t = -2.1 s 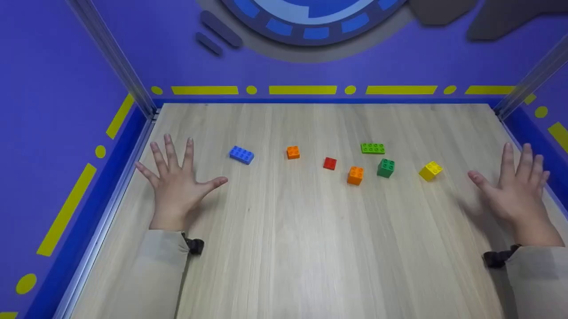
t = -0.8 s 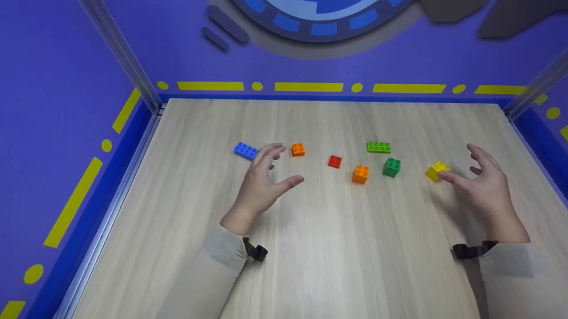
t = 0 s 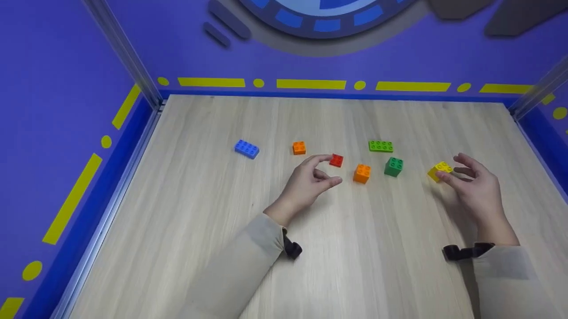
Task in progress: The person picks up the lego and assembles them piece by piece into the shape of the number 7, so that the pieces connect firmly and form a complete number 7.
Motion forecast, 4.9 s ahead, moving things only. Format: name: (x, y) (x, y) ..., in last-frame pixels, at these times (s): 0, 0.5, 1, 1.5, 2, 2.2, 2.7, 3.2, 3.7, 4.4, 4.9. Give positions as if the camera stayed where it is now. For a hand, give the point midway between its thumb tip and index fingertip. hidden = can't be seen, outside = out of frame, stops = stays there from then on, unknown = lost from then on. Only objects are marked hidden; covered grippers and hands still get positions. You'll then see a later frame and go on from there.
tall orange lego brick: (362, 174) (362, 174) (363, 173) (361, 174) (354, 178) (352, 181) (346, 185) (344, 191) (343, 196) stops
yellow lego brick: (439, 172) (440, 171) (440, 171) (439, 172) (426, 170) (414, 172) (385, 178) (366, 183) (351, 184) (347, 188) (346, 188)
left hand: (339, 171) (353, 174) (362, 174) (362, 174) (356, 179) (353, 182) (348, 187) (346, 192) (344, 195) stops
right hand: (449, 166) (444, 171) (445, 173) (445, 173) (431, 173) (417, 175) (389, 182) (370, 186) (357, 186) (353, 189) (351, 188)

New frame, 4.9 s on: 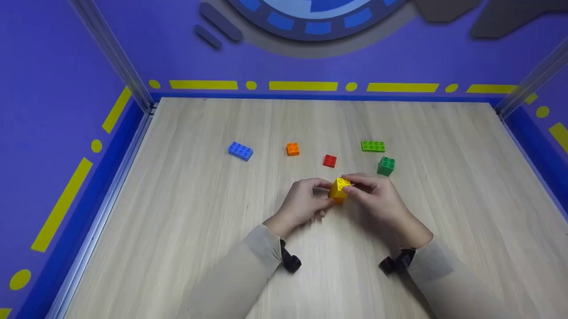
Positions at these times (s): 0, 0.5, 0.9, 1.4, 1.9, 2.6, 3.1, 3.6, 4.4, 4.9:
dark green lego brick: (386, 166) (386, 166) (386, 166) (386, 166) (386, 166) (386, 166) (385, 166) (379, 166) (369, 165) (360, 169)
right hand: (345, 188) (342, 188) (343, 189) (342, 187) (351, 182) (399, 159) (391, 169) (387, 167) (377, 168) (369, 171)

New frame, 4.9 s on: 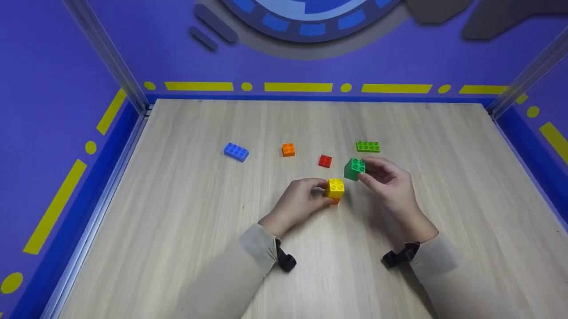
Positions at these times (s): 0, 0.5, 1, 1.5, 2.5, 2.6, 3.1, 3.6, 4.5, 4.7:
dark green lego brick: (355, 168) (345, 176) (341, 179) stops
left hand: (335, 195) (336, 196) (335, 196) (335, 196) (336, 196) (336, 196) (336, 196) (339, 188) (342, 182) (341, 183)
right hand: (363, 171) (355, 177) (350, 181) (349, 179) (344, 179) (343, 179) (342, 179) (343, 180) (346, 179) (358, 167)

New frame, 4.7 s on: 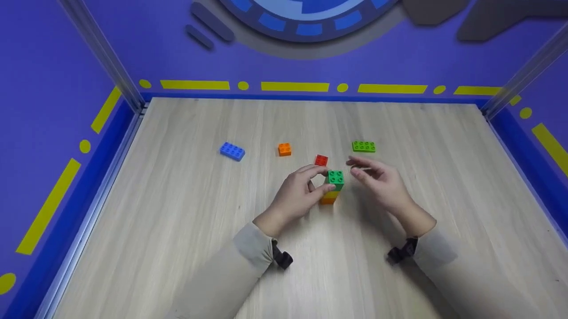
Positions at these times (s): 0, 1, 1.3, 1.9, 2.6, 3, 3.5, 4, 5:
tall orange lego brick: (328, 200) (327, 200) (327, 200) (328, 201) (331, 208) stops
yellow lego brick: (331, 194) (331, 195) (331, 194) (332, 196) (336, 202) (335, 204) (337, 206) stops
dark green lego brick: (335, 180) (335, 180) (335, 179) (336, 180) (339, 187) (339, 188) (341, 192) (340, 200) (339, 200)
lime green lego plate: (364, 146) (364, 146) (363, 147) (363, 144) (357, 156) (352, 163) (345, 173) (338, 185) (336, 187)
left hand: (337, 183) (335, 183) (335, 184) (337, 186) (340, 193) (339, 194) stops
right hand: (353, 168) (374, 144) (371, 151) (370, 151) (365, 163) (361, 170) (355, 180) (349, 192) (347, 193)

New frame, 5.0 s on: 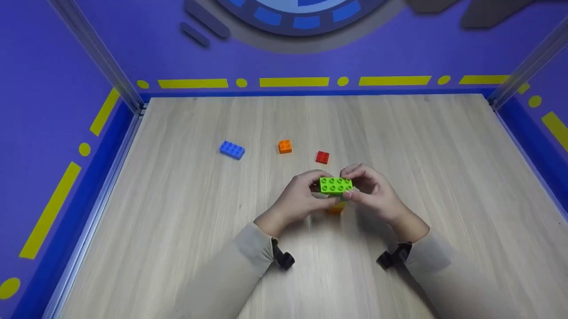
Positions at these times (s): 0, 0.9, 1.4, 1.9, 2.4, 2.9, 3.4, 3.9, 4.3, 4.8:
small red lego plate: (322, 157) (322, 157) (322, 157) (322, 157) (322, 157) (321, 162) (322, 159) (312, 161) (309, 166) (309, 174)
left hand: (342, 195) (337, 195) (324, 172) (323, 159) (324, 158) (323, 166) (324, 164) (317, 166) (314, 172) (315, 180)

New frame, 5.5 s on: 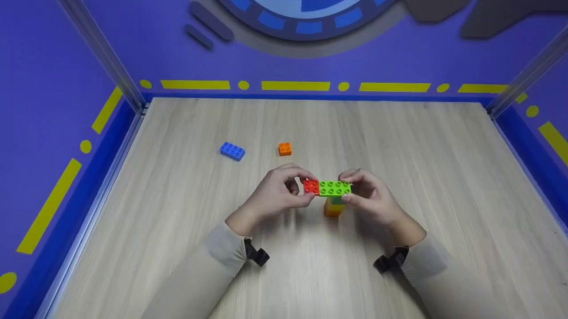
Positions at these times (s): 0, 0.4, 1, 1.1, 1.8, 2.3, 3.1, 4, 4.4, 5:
tall orange lego brick: (332, 213) (332, 213) (331, 214) (331, 214) (314, 228) stops
yellow lego brick: (335, 207) (335, 207) (334, 208) (334, 209) (317, 221) stops
dark green lego brick: (337, 200) (337, 200) (336, 201) (336, 201) (320, 212) (320, 217) stops
lime green lego plate: (335, 189) (335, 189) (334, 189) (334, 189) (315, 200) (315, 205) stops
small red lego plate: (311, 187) (311, 186) (311, 188) (310, 188) (291, 199) (290, 203) stops
blue lego brick: (233, 151) (233, 151) (233, 151) (233, 151) (233, 151) (233, 151) (233, 151) (232, 149) (238, 151) (267, 152)
left hand: (318, 193) (320, 193) (325, 194) (324, 194) (306, 205) (305, 209) stops

